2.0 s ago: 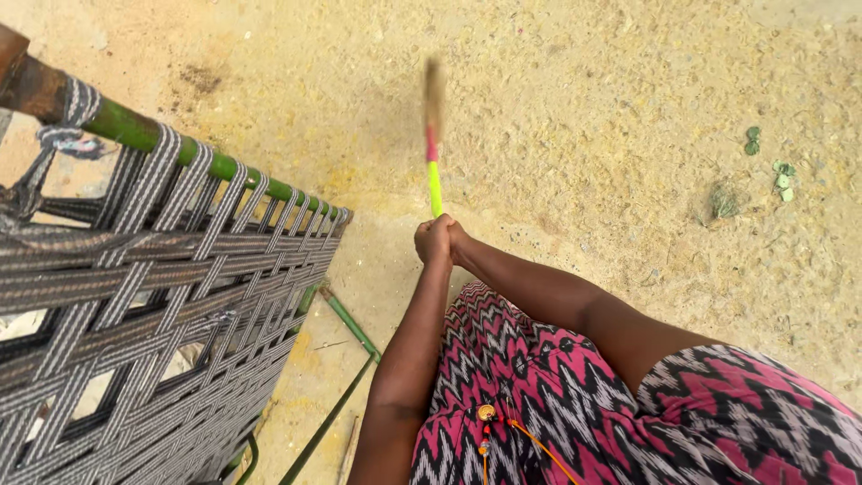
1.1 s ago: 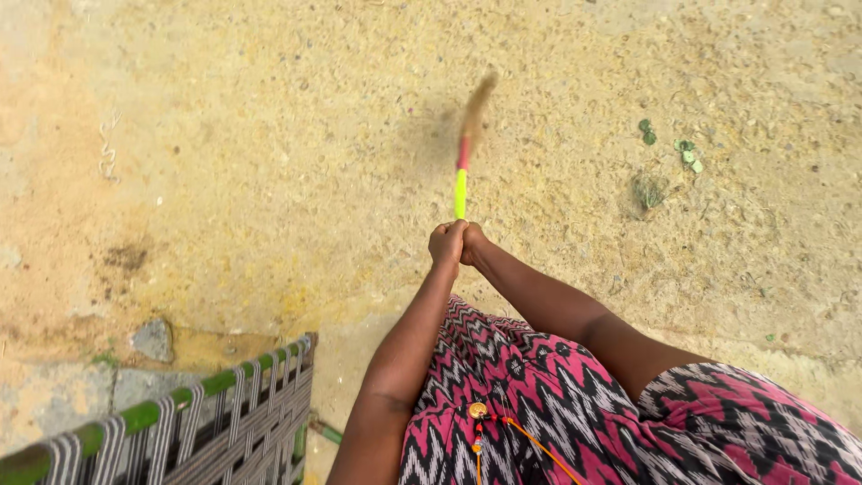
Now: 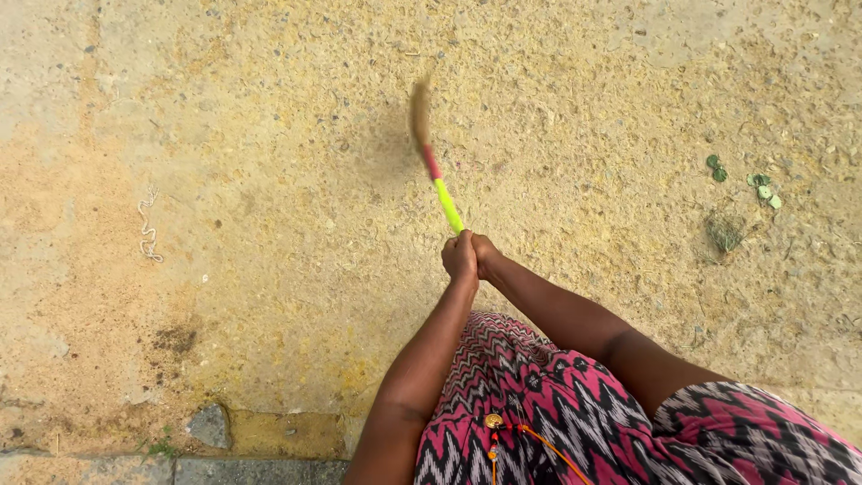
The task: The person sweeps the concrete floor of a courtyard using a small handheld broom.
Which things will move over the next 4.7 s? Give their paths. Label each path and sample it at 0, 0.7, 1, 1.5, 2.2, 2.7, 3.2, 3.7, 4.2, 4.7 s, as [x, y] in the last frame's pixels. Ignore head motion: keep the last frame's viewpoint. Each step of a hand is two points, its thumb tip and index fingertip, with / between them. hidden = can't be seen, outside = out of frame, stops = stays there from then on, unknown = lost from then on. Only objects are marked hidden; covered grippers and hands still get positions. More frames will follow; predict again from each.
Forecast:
grass broom with neon green and pink handle: [431, 163] [532, 154] [425, 132] [511, 88] [495, 9] [484, 5] outside outside outside outside
left hand: [467, 229]/[472, 240] [505, 217]/[502, 229] [484, 192]/[468, 195] [576, 158]/[554, 151] [561, 102]/[538, 103] [533, 69]/[517, 70] [566, 21]/[551, 24] [636, 8]/[609, 14] [729, 7]/[706, 16] [686, 9]/[661, 17]
right hand: [459, 235]/[453, 242] [497, 219]/[487, 223] [459, 191]/[451, 197] [536, 138]/[532, 134] [521, 100]/[517, 107] [506, 55]/[497, 59] [542, 23]/[533, 27] [601, 4]/[587, 8] outside [680, 1]/[671, 2]

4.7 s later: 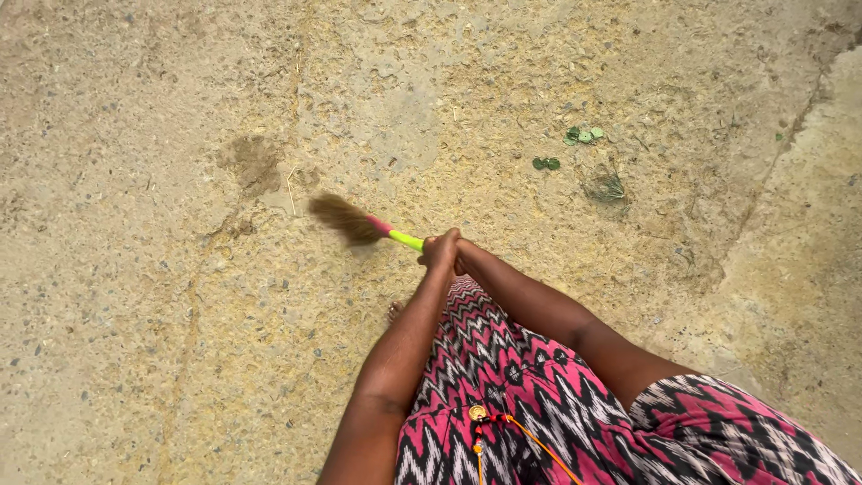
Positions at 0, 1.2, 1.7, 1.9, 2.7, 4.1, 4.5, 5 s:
grass broom with neon green and pink handle: [379, 226] [325, 172] [361, 122] [393, 133] [561, 131] [622, 95] [558, 52] [677, 179]
left hand: [456, 235]/[441, 241] [387, 217]/[373, 216] [416, 174]/[403, 178] [451, 164]/[437, 167] [555, 214]/[542, 205] [537, 125]/[531, 126] [542, 103]/[532, 96] [606, 223]/[594, 215]
right hand: [445, 237]/[441, 243] [355, 210]/[342, 216] [395, 193]/[398, 195] [419, 180]/[421, 180] [520, 205]/[526, 183] [519, 122]/[523, 126] [535, 75]/[524, 74] [579, 209]/[585, 206]

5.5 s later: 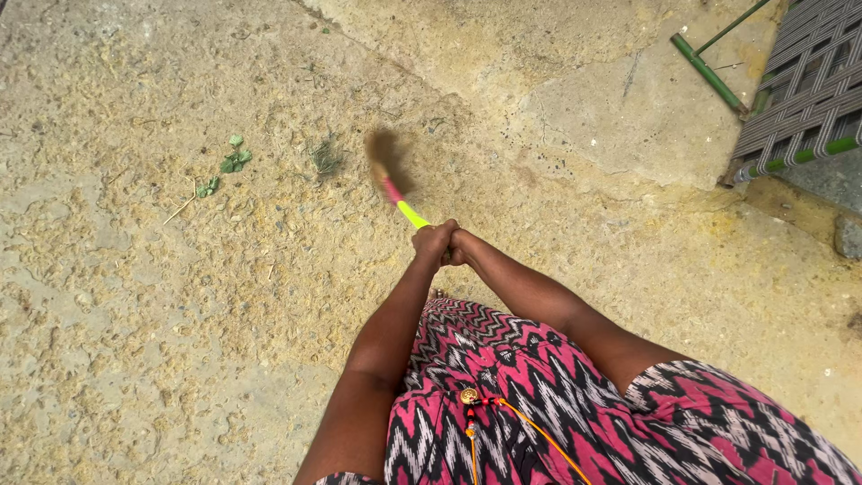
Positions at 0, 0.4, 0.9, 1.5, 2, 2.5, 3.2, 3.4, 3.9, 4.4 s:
grass broom with neon green and pink handle: [392, 191] [440, 124] [372, 134] [429, 47] [349, 69] outside outside outside [241, 4] outside
left hand: [454, 223]/[447, 239] [490, 200]/[479, 209] [441, 162]/[437, 181] [442, 104]/[438, 115] [431, 74]/[428, 97] [462, 25]/[453, 42] [411, 31]/[407, 49] [388, 27]/[391, 46] [344, 13]/[343, 31] [331, 12]/[334, 23]
right hand: [424, 241]/[424, 241] [454, 203]/[454, 206] [412, 173]/[415, 180] [417, 107]/[411, 115] [411, 86]/[410, 98] [440, 37]/[431, 49] [383, 47]/[378, 57] [362, 42]/[358, 52] [321, 33]/[319, 45] [314, 28]/[315, 41]

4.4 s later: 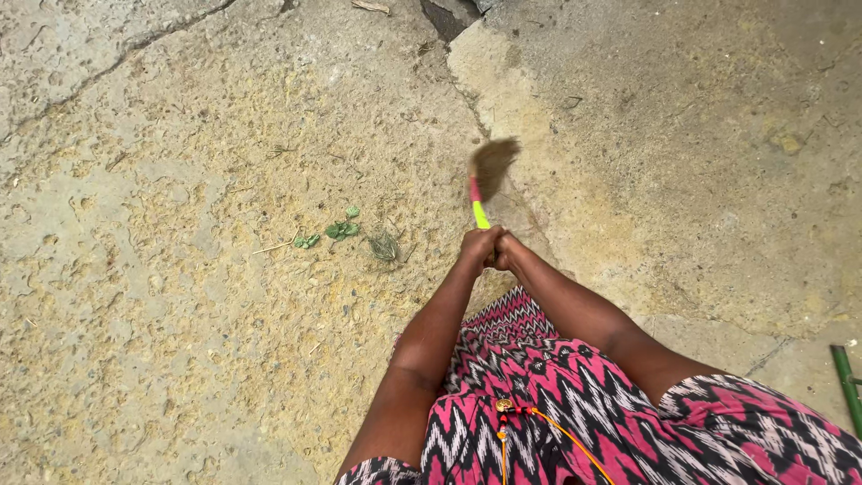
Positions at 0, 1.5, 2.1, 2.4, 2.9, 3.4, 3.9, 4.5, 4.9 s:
grass broom with neon green and pink handle: [474, 190] [497, 59] [399, 101] [482, 33] [562, 77] outside [439, 51] [426, 27] outside
left hand: [501, 231]/[498, 237] [569, 127]/[561, 140] [499, 118]/[482, 131] [529, 112]/[520, 120] [566, 101]/[553, 127] [570, 61]/[568, 70] [523, 69]/[518, 82] [464, 34]/[469, 51] [479, 10]/[477, 23]
right hand: [476, 227]/[471, 237] [542, 136]/[536, 140] [468, 131]/[466, 138] [508, 118]/[499, 118] [540, 121]/[538, 125] [543, 73]/[542, 79] [505, 77]/[505, 86] [445, 51]/[449, 60] [459, 22]/[453, 28]

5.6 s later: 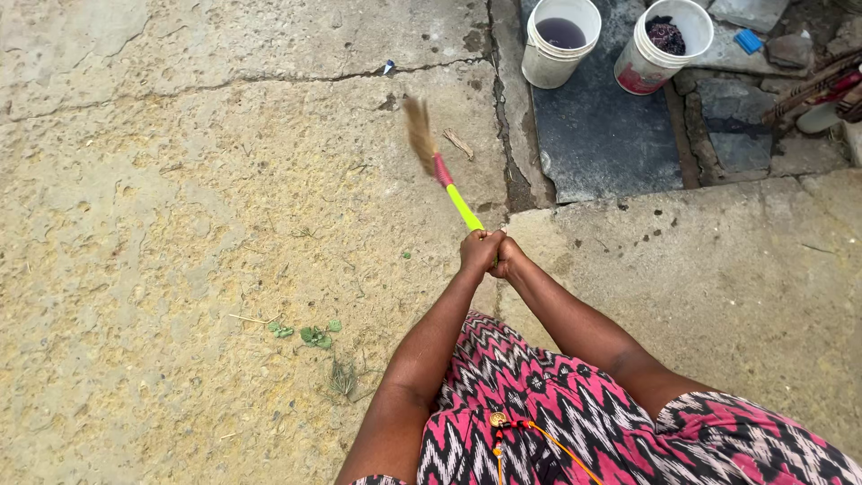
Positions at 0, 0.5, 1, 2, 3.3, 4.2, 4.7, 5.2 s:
grass broom with neon green and pink handle: [442, 170] [427, 206] [439, 213] [387, 226] [396, 231] [378, 222] [400, 199] [355, 207]
left hand: [501, 232]/[493, 242] [480, 238]/[476, 249] [454, 249]/[456, 258] [448, 261]/[441, 268] [411, 252]/[406, 263] [416, 243]/[416, 255] [423, 237]/[422, 248] [429, 232]/[422, 242]
right hand: [481, 233]/[472, 233] [458, 242]/[455, 252] [435, 249]/[435, 264] [416, 263]/[415, 269] [382, 255]/[373, 270] [394, 246]/[392, 263] [395, 244]/[393, 255] [398, 245]/[399, 251]

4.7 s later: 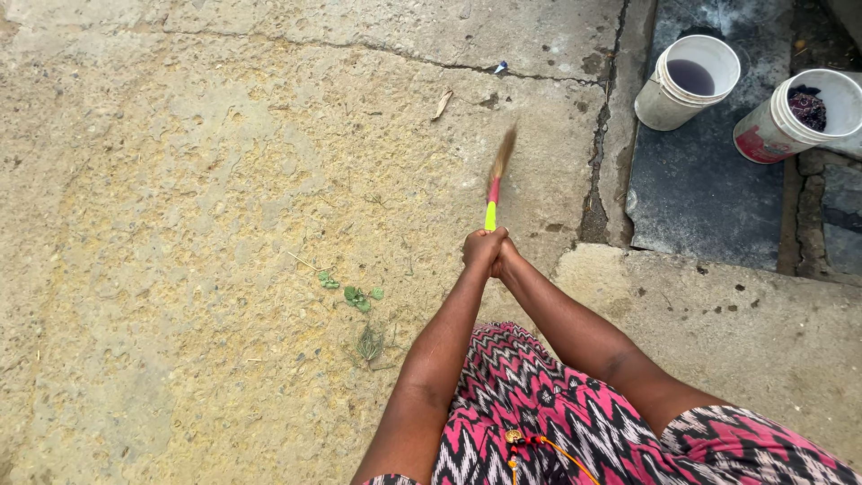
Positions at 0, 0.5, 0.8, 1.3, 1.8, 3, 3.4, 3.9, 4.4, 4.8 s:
grass broom with neon green and pink handle: [493, 190] [449, 184] [448, 188] [469, 213] [472, 221] [472, 217] [442, 202] [341, 255] [341, 283] [300, 268]
left hand: [504, 232]/[498, 242] [513, 228]/[500, 236] [506, 228]/[493, 235] [501, 234]/[491, 243] [506, 245]/[492, 253] [512, 239]/[502, 251] [505, 233]/[499, 244] [439, 246]/[435, 252] [394, 271]/[395, 275] [396, 273]/[400, 276]
right hand: [473, 231]/[468, 241] [478, 232]/[477, 238] [471, 230]/[467, 236] [472, 233]/[462, 241] [478, 239]/[462, 248] [488, 233]/[468, 240] [478, 233]/[464, 240] [420, 270]/[418, 271] [385, 281]/[388, 293] [387, 289]/[390, 294]

